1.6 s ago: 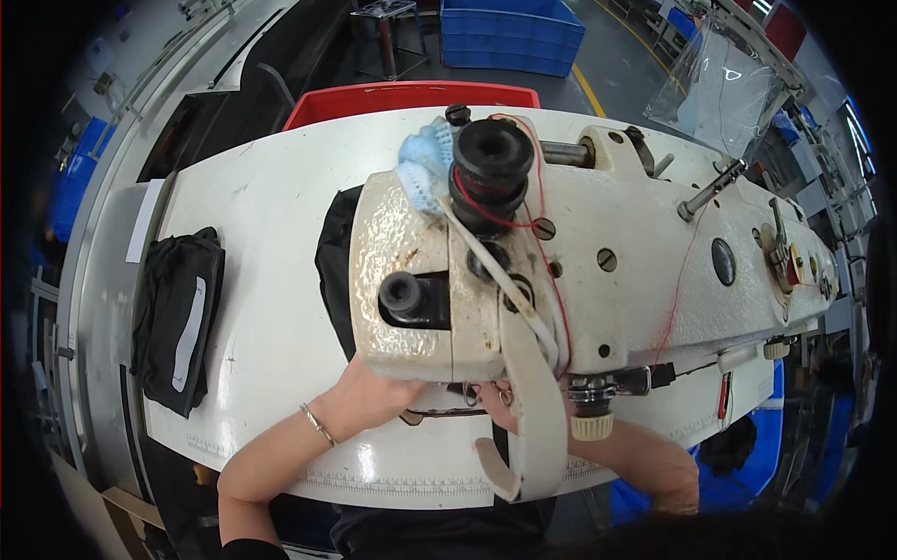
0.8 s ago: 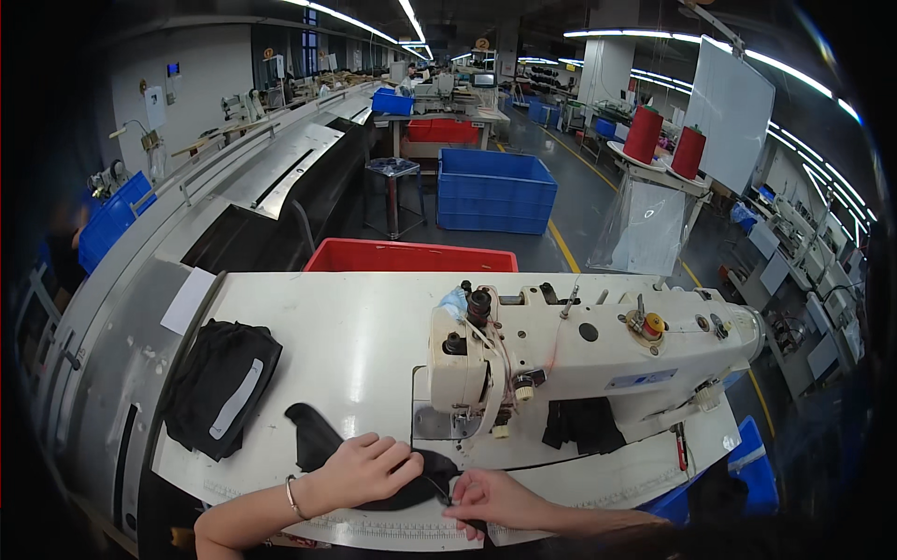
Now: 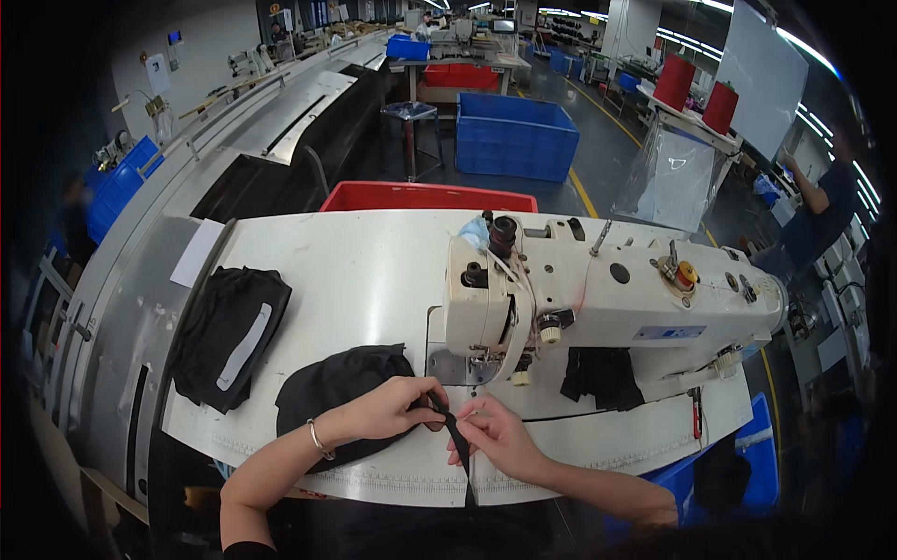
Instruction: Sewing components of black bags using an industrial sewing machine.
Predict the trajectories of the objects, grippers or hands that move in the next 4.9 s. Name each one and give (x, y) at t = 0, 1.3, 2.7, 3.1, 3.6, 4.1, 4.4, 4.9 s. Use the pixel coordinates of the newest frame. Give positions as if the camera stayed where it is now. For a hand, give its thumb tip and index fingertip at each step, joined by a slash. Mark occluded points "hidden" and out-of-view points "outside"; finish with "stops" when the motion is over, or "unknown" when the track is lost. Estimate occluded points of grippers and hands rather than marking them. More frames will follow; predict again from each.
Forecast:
black fabric bag piece with grey stripe: (343, 395) (370, 336) (411, 349) (370, 355) (382, 396) (373, 366) (367, 369) (384, 333)
black fabric strip: (461, 448) (479, 430) (470, 471) (470, 471) (470, 471) (470, 471) (470, 471) (470, 433)
left hand: (440, 419)/(444, 406) (428, 384)/(445, 345) (375, 351)/(391, 328) (354, 318)/(358, 303) (412, 384)/(414, 367) (408, 395)/(414, 371) (421, 384)/(415, 375) (444, 393)/(448, 376)
right hand: (460, 433)/(449, 427) (490, 462)/(466, 443) (416, 381)/(413, 364) (421, 386)/(414, 361) (437, 379)/(435, 363) (431, 386)/(439, 382) (434, 422)/(436, 398) (465, 527)/(432, 490)

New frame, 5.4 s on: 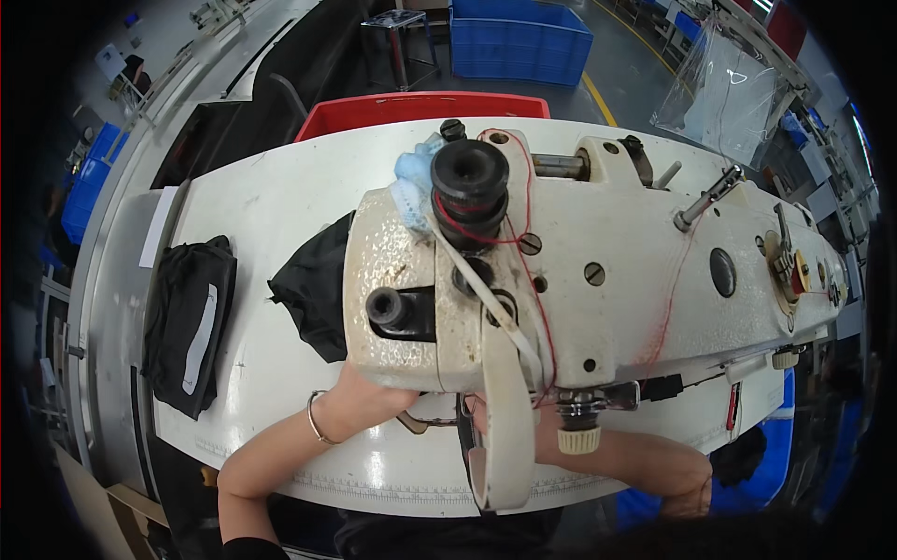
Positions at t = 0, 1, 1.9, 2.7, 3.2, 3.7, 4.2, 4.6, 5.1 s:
black fabric bag piece with grey stripe: (317, 287) (292, 315) (287, 321) (321, 333) (321, 333) (327, 302) (330, 301) (339, 301) (345, 301)
black fabric strip: (465, 437) hidden hidden (461, 466) (466, 465) (458, 459) stops
left hand: (415, 374)/(437, 351) (416, 411)/(437, 387) (419, 415)/(437, 394) (428, 420)/(448, 392) (432, 405)/(449, 384) (436, 390)/(453, 376) stops
right hand: (476, 418)/(468, 403) (475, 410)/(478, 398) (476, 420)/(481, 405) (491, 425)/(485, 418) (492, 421)/(478, 411) (486, 409)/(481, 403) (492, 409)/(482, 404) (512, 402)/(500, 392) (515, 394)/(500, 380)

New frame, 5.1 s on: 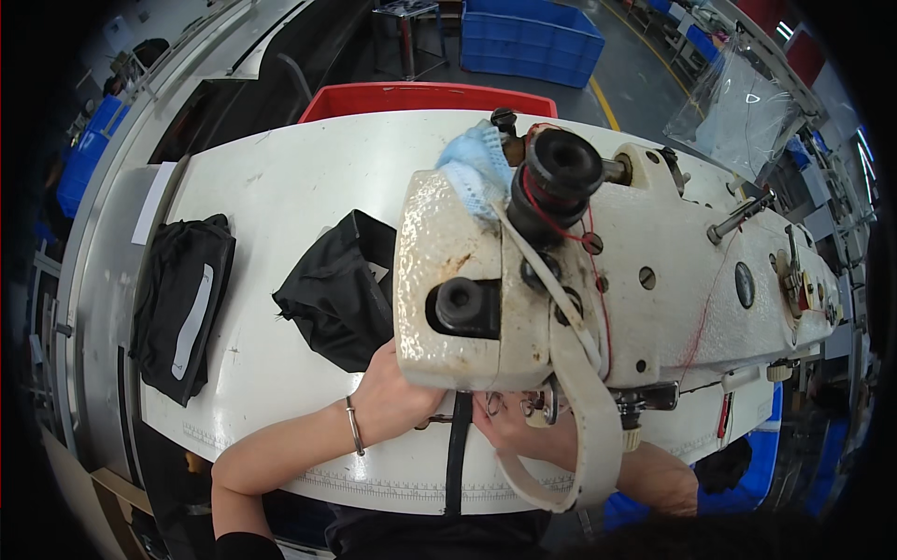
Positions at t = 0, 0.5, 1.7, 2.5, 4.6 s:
black fabric bag piece with grey stripe: (341, 291) (339, 292) (322, 338) (324, 312) (389, 416)
black fabric strip: (457, 451) (453, 442) (456, 458) (460, 436) (458, 418)
left hand: (436, 388)/(451, 371) (432, 386)/(441, 368) (416, 421)/(444, 401) (431, 399)/(444, 381) (431, 485)/(454, 466)
right hand: (509, 391)/(495, 377) (485, 407)/(472, 387) (499, 446)/(482, 433) (490, 421)/(477, 404) (494, 490)/(483, 473)

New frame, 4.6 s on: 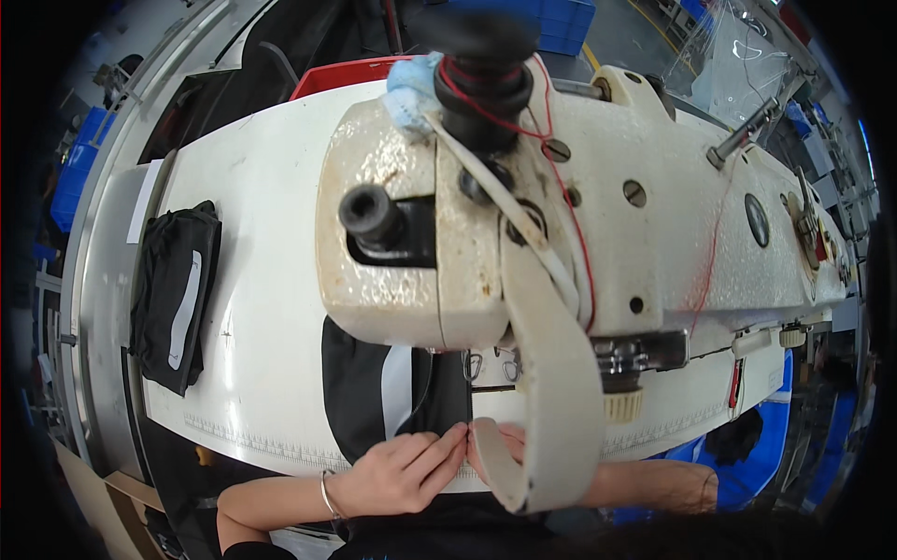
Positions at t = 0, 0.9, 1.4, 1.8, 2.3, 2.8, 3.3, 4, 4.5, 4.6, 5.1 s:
black fabric bag piece with grey stripe: (385, 389) hidden hidden hidden hidden (350, 228) (372, 215) (489, 473) (656, 451) (646, 448) hidden
left hand: (431, 461)/(454, 440) (418, 386)/(438, 373) (424, 390)/(448, 370) (417, 398)/(443, 375) (419, 389)/(449, 371) (422, 355)/(436, 335) (438, 322)/(450, 293) outside (511, 526)/(548, 511) (513, 521)/(546, 516) outside/(344, 558)
right hand: (498, 465)/(485, 447) (495, 399)/(494, 388) (489, 378)/(487, 366) (489, 393)/(482, 378) (515, 356)/(520, 355) (505, 362)/(482, 346) (515, 344)/(505, 344) (525, 494)/(518, 443) (636, 475)/(659, 449) (614, 462)/(629, 438) (655, 450)/(656, 449)

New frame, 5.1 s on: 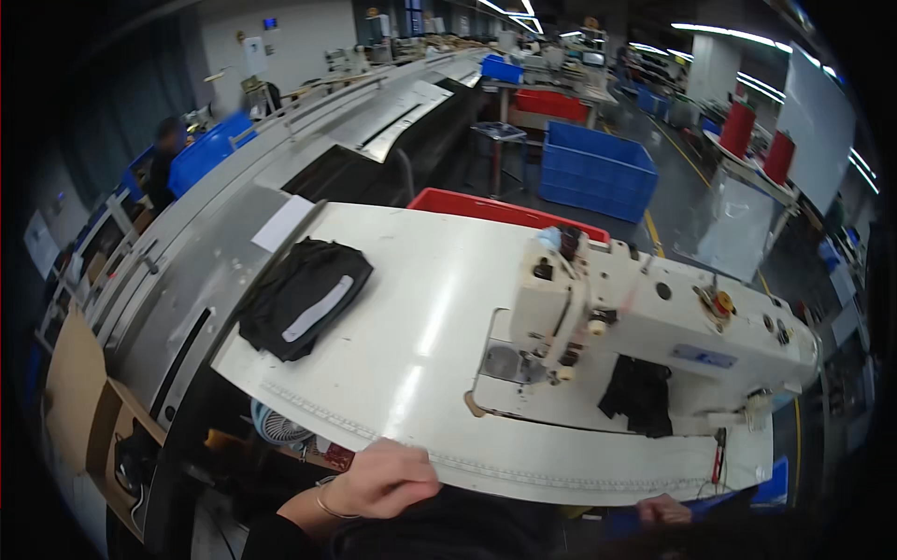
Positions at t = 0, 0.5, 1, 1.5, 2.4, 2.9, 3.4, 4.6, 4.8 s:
black fabric bag piece with grey stripe: (304, 297) (296, 288) (447, 170) (353, 355) (423, 405) (462, 395) (463, 389) (472, 373) (472, 373)
left hand: (399, 463)/(404, 483) (245, 315)/(243, 298) (275, 337)/(291, 315) (401, 405)/(405, 380) (472, 351)/(465, 343) (509, 338)/(513, 324) (514, 306)/(514, 303) (513, 509)/(521, 509) (517, 510)/(525, 509)
right hand: (640, 512)/(642, 512) (282, 366)/(284, 332) (489, 173)/(462, 157) (450, 330)/(423, 318) (452, 455)/(438, 424) (487, 458)/(478, 430) (489, 457)/(479, 432) (637, 384)/(651, 395) (633, 384)/(649, 396)

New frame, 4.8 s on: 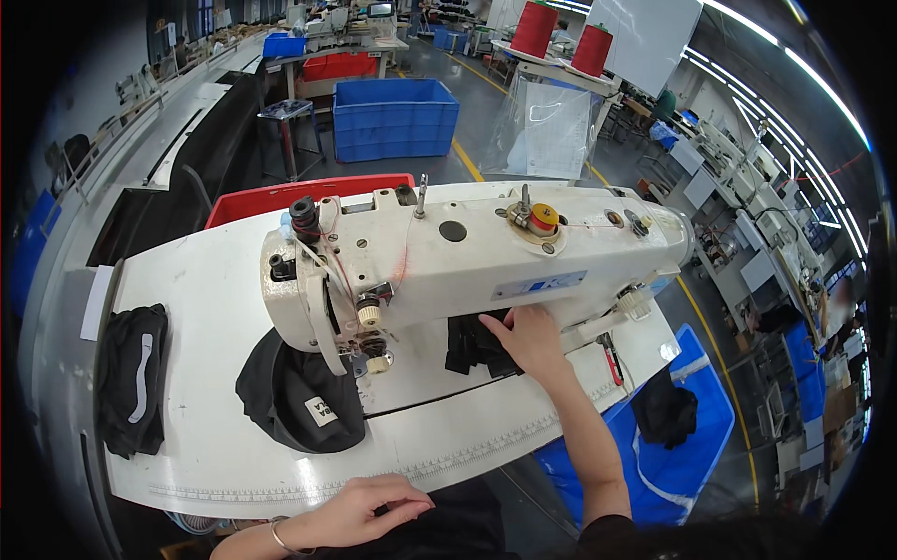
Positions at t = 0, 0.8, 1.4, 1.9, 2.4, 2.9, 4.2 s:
black fabric bag piece with grey stripe: (300, 395) (300, 395) (300, 395) (300, 395) (300, 395) (269, 363) (247, 362)
black fabric strip: hidden hidden (415, 459) (222, 476) (400, 468) (384, 444) (378, 463)
black fabric strip: hidden hidden (449, 447) (428, 544) hidden hidden hidden
left hand: (421, 513)/(429, 506) (435, 484)/(447, 481) (417, 500)/(438, 483) (226, 482)/(260, 500) (384, 506)/(388, 485) (323, 416)/(324, 390) (334, 435)/(347, 409)
right hand: (486, 324)/(510, 328) (506, 317)/(513, 298) (453, 419)/(423, 424) (428, 528)/(416, 537) (406, 470)/(392, 471) (399, 427)/(374, 404) (385, 439)/(373, 427)

